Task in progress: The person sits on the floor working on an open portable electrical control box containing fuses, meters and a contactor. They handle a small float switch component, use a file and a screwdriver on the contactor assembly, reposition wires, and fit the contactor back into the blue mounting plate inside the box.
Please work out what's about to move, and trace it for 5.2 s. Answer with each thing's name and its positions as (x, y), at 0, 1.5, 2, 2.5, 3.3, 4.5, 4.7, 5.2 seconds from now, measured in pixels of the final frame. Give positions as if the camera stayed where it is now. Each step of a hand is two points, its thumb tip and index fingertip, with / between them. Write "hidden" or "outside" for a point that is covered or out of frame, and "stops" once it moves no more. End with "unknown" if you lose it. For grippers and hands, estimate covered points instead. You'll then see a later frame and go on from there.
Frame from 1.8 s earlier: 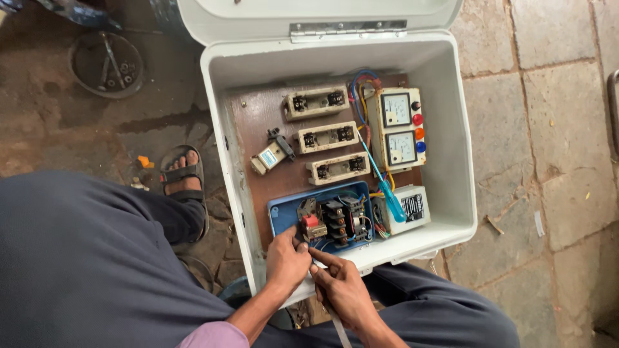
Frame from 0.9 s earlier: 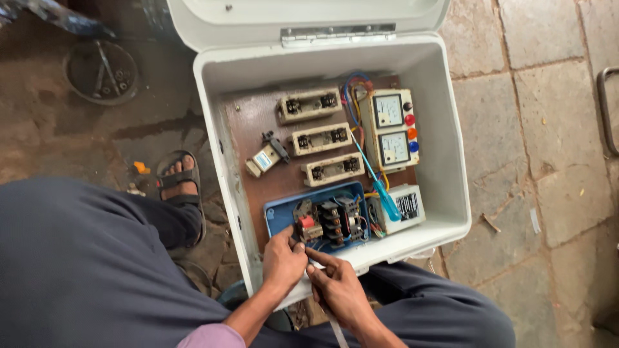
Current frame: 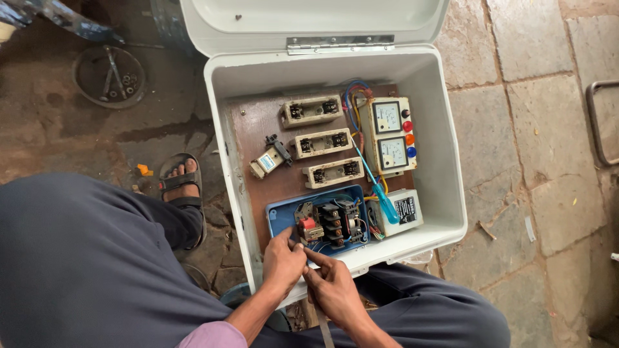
thin flat metal file blade: (315, 300) (324, 298) (321, 295) (321, 297) (322, 299) (404, 278) (391, 274) (338, 301)
left hand: (301, 244)/(304, 238) (301, 243)/(302, 235) (301, 244)/(296, 226) (301, 246)/(297, 228) (302, 246)/(303, 242) (300, 246)/(304, 232) (303, 252)/(307, 248) (303, 243)/(293, 226)
right hand: (303, 268)/(299, 250) (308, 269)/(306, 251) (307, 272)/(304, 252) (305, 272)/(302, 256) (307, 270)/(302, 254) (387, 261)/(372, 234) (379, 255)/(368, 234) (318, 276)/(312, 256)

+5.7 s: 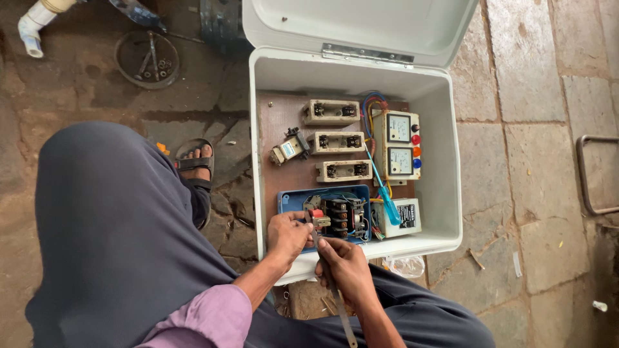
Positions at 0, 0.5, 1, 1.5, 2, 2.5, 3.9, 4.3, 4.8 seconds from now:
thin flat metal file blade: (330, 278) (328, 280) (328, 287) (323, 281) (321, 285) (321, 284) (327, 295) (326, 286) (324, 287)
left hand: (315, 220)/(313, 213) (314, 221)/(312, 213) (314, 226)/(309, 213) (312, 222)/(311, 214) (308, 225)/(307, 217) stops
right hand: (321, 245)/(312, 244) (318, 244)/(311, 241) (317, 246)/(311, 244) (311, 254)/(312, 231) (309, 257)/(311, 241) (311, 256)/(312, 241) stops

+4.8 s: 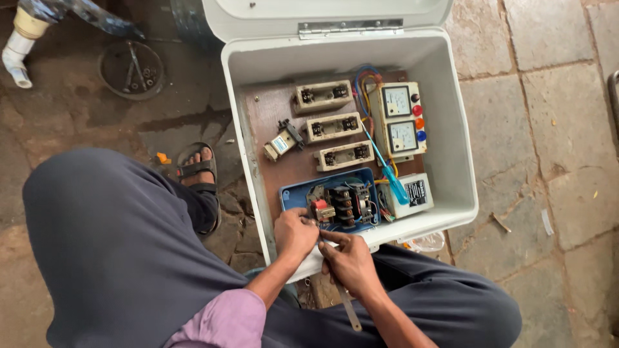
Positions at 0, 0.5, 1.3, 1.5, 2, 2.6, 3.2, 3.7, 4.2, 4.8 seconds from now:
thin flat metal file blade: (337, 276) (336, 278) (341, 281) (339, 276) (335, 273) (375, 271) (415, 233) (405, 232) (405, 258) (382, 182)
left hand: (312, 217)/(312, 212) (313, 217)/(314, 213) (317, 218)/(315, 215) (314, 220)/(310, 215) (312, 219)/(309, 215) (314, 226)/(306, 220) (319, 235)/(314, 211) (318, 237)/(311, 205) (343, 222)/(348, 201) (341, 190)/(344, 184)
right hand: (323, 245)/(320, 233) (323, 244)/(320, 233) (325, 244)/(319, 235) (323, 246)/(319, 236) (320, 241)/(317, 232) (355, 254)/(345, 244) (405, 211)/(396, 199) (396, 201)/(390, 188) (370, 217)/(365, 213) (359, 189)/(357, 184)

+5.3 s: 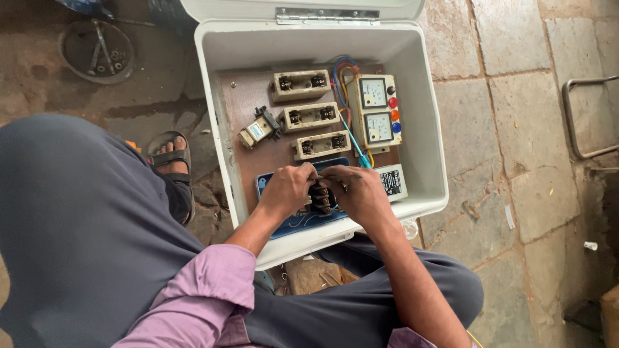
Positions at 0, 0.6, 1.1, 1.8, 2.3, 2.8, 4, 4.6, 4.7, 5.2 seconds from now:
thin flat metal file blade: (346, 180) (349, 184) (352, 187) (449, 170) (423, 180) (418, 183) (350, 189) (349, 192) (363, 189) (352, 201)
left hand: (316, 176)/(314, 174) (307, 195)/(312, 182) (309, 193)/(312, 181) (323, 186)/(322, 179) (324, 184)/(323, 180) (320, 183)/(319, 180) (314, 193)/(313, 192) (317, 192)/(315, 190) (317, 192)/(315, 189) (317, 202)/(317, 198)
right hand: (326, 180)/(326, 174) (336, 182)/(326, 179) (338, 183)/(327, 178) (406, 166)/(408, 158) (392, 177)/(391, 173) (392, 181)/(392, 174) (336, 193)/(328, 188) (336, 190)/(328, 186) (343, 191)/(336, 185) (337, 200)/(329, 197)

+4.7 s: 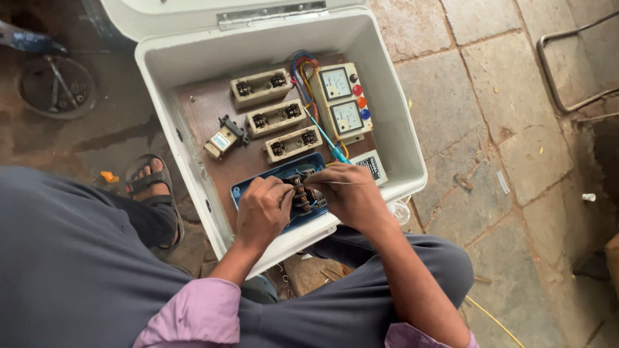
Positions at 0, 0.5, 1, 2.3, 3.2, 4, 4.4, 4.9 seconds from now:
thin flat metal file blade: (334, 183) (326, 196) (323, 198) (324, 204) (320, 184) (317, 182) (343, 166) (365, 154)
small beige and black switch component: (224, 139) (224, 139) (224, 139) (224, 139) (224, 139) (224, 139) (231, 134) (241, 155)
left hand: (292, 193)/(290, 189) (295, 202)/(294, 198) (296, 203)/(295, 199) (299, 208)/(295, 212) outside outside (245, 154)/(224, 134) (240, 172)/(230, 154)
right hand: (314, 187)/(306, 183) (311, 198)/(304, 195) (314, 203)/(303, 198) (317, 209)/(307, 206) (304, 184)/(306, 178) (306, 180)/(309, 182) (326, 165)/(330, 164) (348, 147)/(350, 145)

